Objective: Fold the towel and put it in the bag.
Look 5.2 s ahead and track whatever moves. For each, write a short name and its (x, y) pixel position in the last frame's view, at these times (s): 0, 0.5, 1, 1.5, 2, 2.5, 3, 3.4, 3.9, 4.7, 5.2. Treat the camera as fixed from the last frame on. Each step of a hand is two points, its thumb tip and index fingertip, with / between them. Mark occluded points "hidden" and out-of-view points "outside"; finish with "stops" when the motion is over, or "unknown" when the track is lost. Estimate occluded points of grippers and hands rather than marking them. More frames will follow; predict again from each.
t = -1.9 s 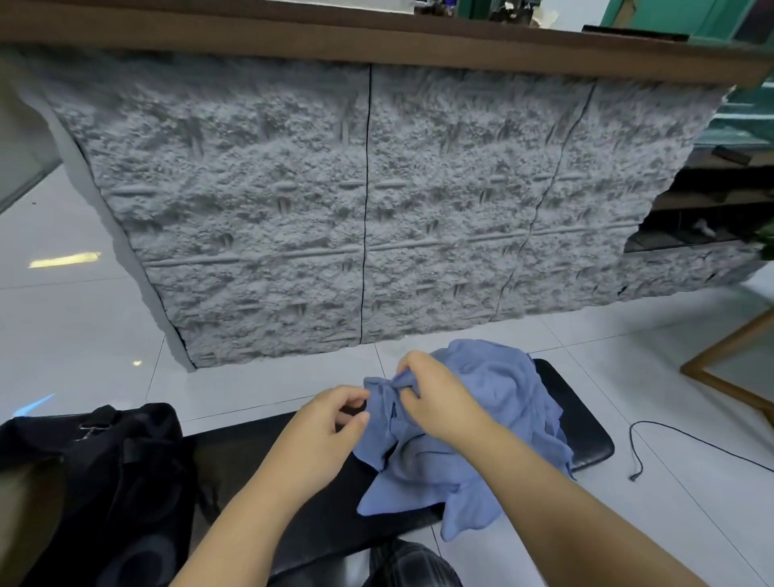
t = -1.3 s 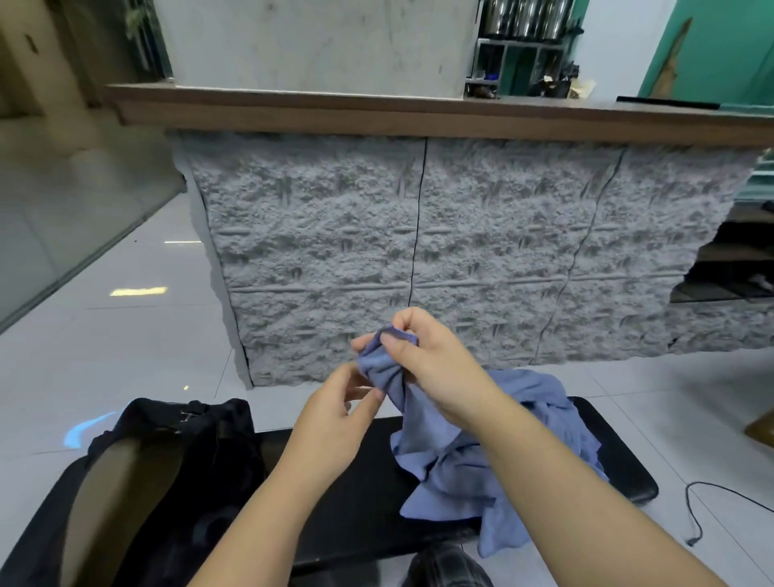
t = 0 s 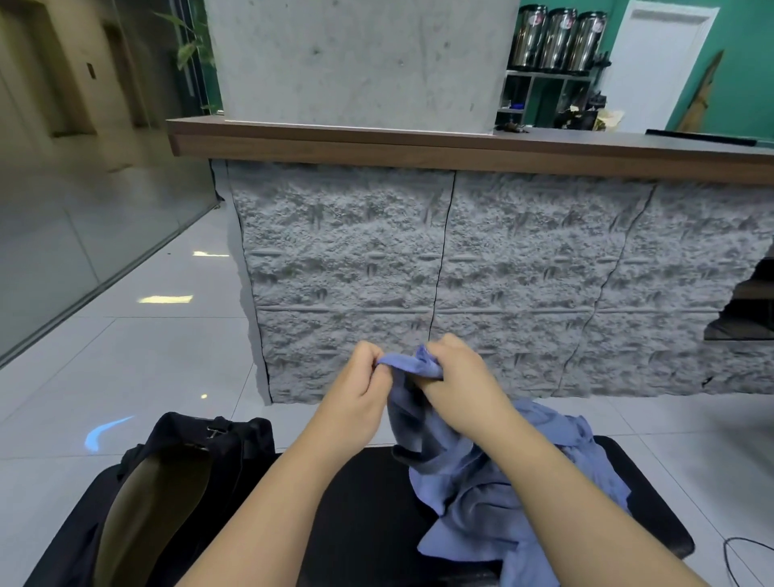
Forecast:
blue towel: (426, 418) (420, 412) (383, 416) (401, 438) (375, 448) (393, 463) (413, 421) (386, 460) (379, 486) (380, 506) (373, 493)
left hand: (387, 358)/(385, 374) (353, 394)/(363, 400) (374, 345)/(386, 349) (319, 406)/(333, 412) (373, 374)/(380, 374) (366, 405)/(375, 403) (310, 407)/(304, 427) (353, 392)/(365, 351) (381, 421)/(384, 423) (387, 414)/(394, 395) (386, 417)/(373, 414)
right hand: (417, 366)/(427, 381) (434, 345)/(431, 362) (396, 379)/(409, 392) (438, 347)/(440, 349) (378, 419)/(392, 399) (374, 428)/(402, 417) (466, 367)/(477, 373) (435, 393)/(441, 392) (401, 402)/(418, 416) (396, 404)/(385, 407) (384, 411)/(356, 406)

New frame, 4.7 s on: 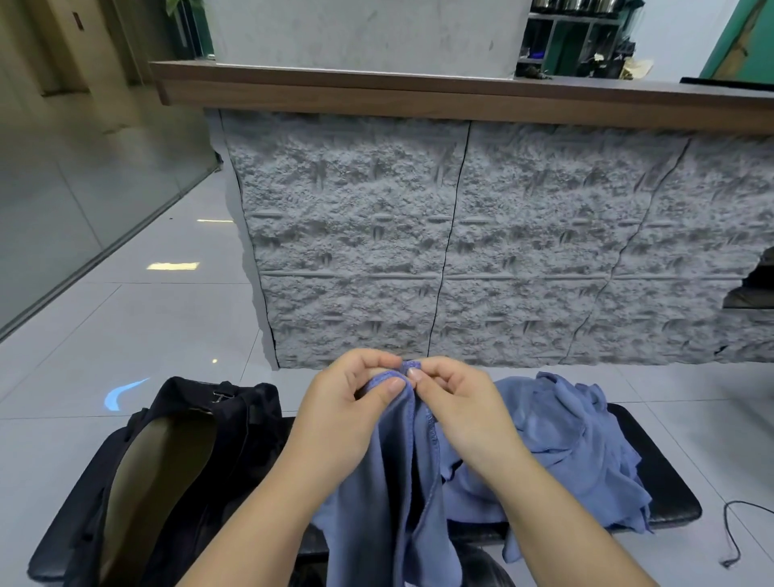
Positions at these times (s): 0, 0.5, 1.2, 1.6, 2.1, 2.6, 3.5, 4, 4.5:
blue towel: (389, 478) (382, 465) (395, 470) (444, 402) (430, 445) (411, 419) (403, 413) (389, 436) (405, 485)
left hand: (397, 383)/(405, 362) (396, 386)/(382, 382) (407, 403)/(392, 415) (357, 448)/(338, 460) (305, 390)/(297, 395) (297, 385)/(297, 387) (268, 358)/(270, 363) (267, 367)/(264, 368) (363, 408)/(371, 392)
right hand: (407, 372)/(395, 375) (394, 379)/(363, 374) (442, 336)/(439, 342) (510, 307)/(496, 306) (535, 356)/(527, 358) (544, 369)/(535, 371) (543, 372)/(534, 367) (527, 370)/(526, 383) (444, 372)/(440, 387)

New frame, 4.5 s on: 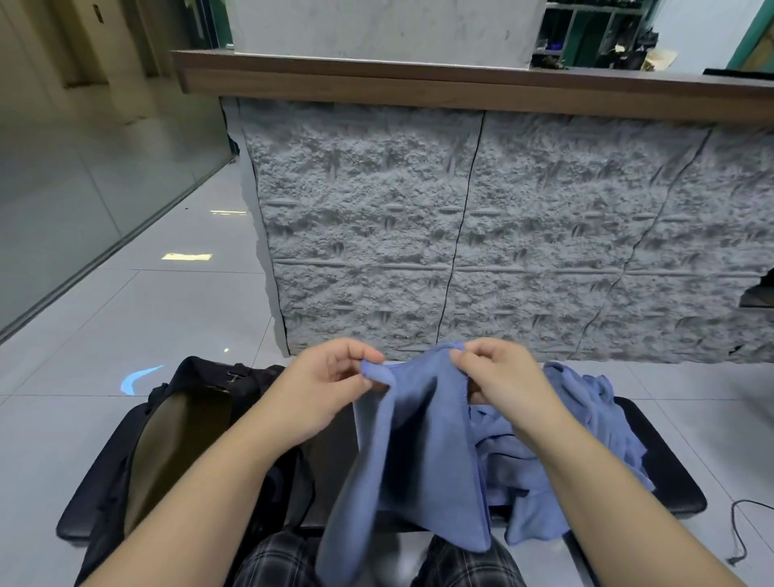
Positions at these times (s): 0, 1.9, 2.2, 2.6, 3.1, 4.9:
blue towel: (411, 454) (395, 433) (386, 460) (376, 493) (368, 482) (368, 448)
left hand: (373, 381)/(381, 365) (340, 377)/(348, 383) (328, 398)/(340, 375) (322, 425)/(330, 420) (327, 432)/(319, 434) (322, 505)/(340, 484)
right hand: (451, 351)/(447, 365) (461, 382)/(445, 376) (444, 403)/(429, 401) (447, 432)/(436, 436) (413, 430)/(404, 432) (428, 506)/(419, 518)

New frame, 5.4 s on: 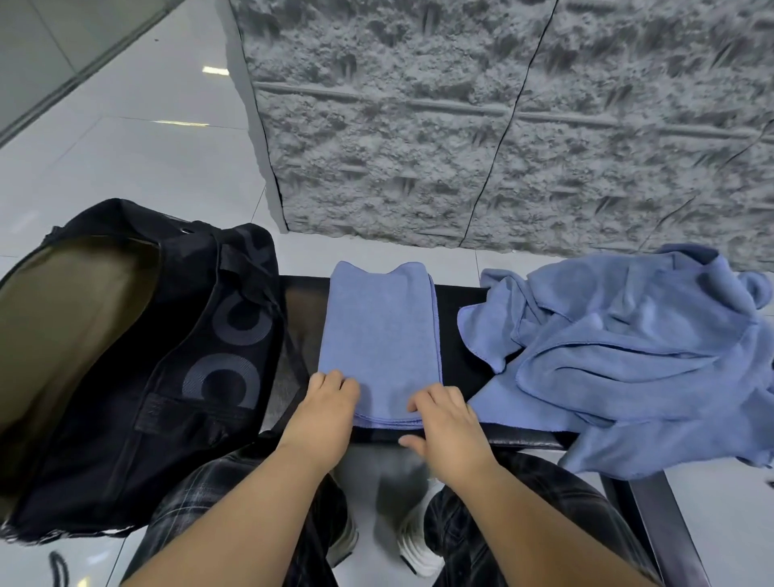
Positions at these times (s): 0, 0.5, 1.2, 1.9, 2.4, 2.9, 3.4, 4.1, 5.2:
blue towel: (382, 345) (382, 338) (384, 344) (383, 339) (385, 341) (387, 354) (386, 350) (392, 363) (402, 365)
left hand: (340, 407)/(356, 390) (344, 398)/(353, 383) (320, 400)/(334, 393) (351, 399)/(356, 385) (348, 386)/(356, 374) (343, 399)/(352, 396) (364, 415)/(364, 380) (355, 383)/(367, 373) (357, 433)/(380, 391)
right hand: (396, 429)/(406, 402) (399, 424)/(409, 401) (428, 403)/(437, 396) (416, 444)/(416, 417) (424, 389)/(422, 386) (429, 393)/(439, 397) (411, 412)/(416, 386) (425, 389)/(432, 383) (410, 392)/(409, 375)

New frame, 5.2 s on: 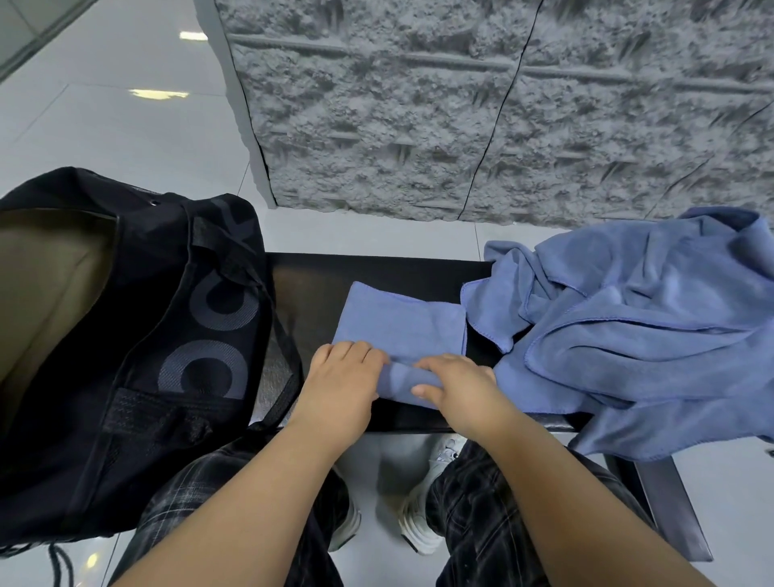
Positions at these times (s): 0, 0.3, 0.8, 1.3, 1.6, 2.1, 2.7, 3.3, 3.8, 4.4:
blue towel: (402, 347) (399, 368) (399, 359) (401, 348) (399, 340) (396, 327) (382, 321) (299, 314) (195, 232) (80, 235)
black duffel bag: (115, 353) (115, 353) (115, 353) (115, 353) (115, 353) (115, 353) (115, 353) (115, 353) (172, 364) (171, 378)
left hand: (355, 421)/(379, 375) (389, 396)/(393, 373) (390, 360)/(381, 342) (384, 345)/(385, 324) (381, 329)/(379, 318) (371, 336)/(369, 304) (381, 305)/(355, 278) (287, 273)/(268, 215) (43, 227)/(63, 209) (1, 240)/(54, 199)
right hand: (411, 376)/(409, 357) (420, 395)/(415, 381) (412, 378)/(415, 356) (426, 350)/(424, 336) (410, 387)/(409, 344) (408, 339)/(408, 307) (394, 344)/(404, 334) (270, 332)/(291, 299) (158, 189)/(179, 188) (27, 263)/(70, 210)

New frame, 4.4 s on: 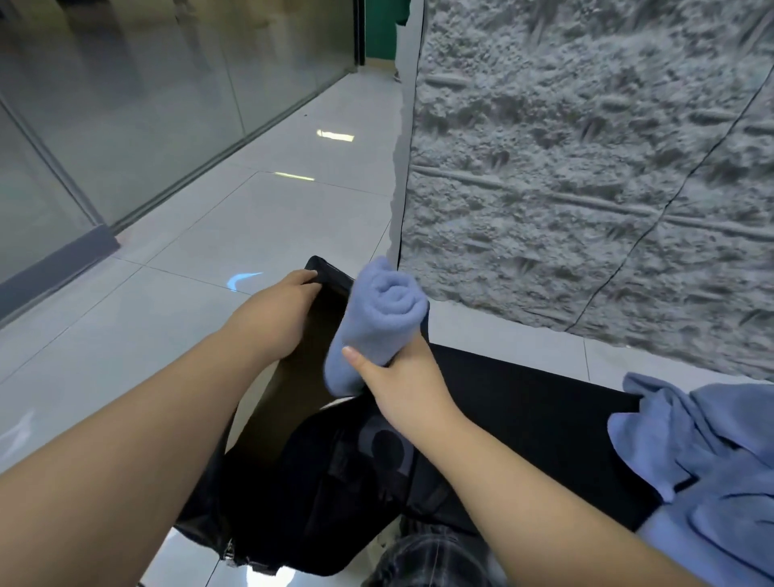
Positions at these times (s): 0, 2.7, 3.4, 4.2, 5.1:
black duffel bag: (308, 430) (349, 426) (349, 434) (342, 408) (342, 408)
left hand: (295, 311)/(323, 286) (331, 266)/(380, 274) (343, 293)/(377, 294) (490, 372)/(492, 346) (738, 528)/(754, 526)
right hand: (344, 343)/(365, 307) (366, 320)/(368, 307) (370, 346)/(360, 306) (533, 404)/(502, 379) outside

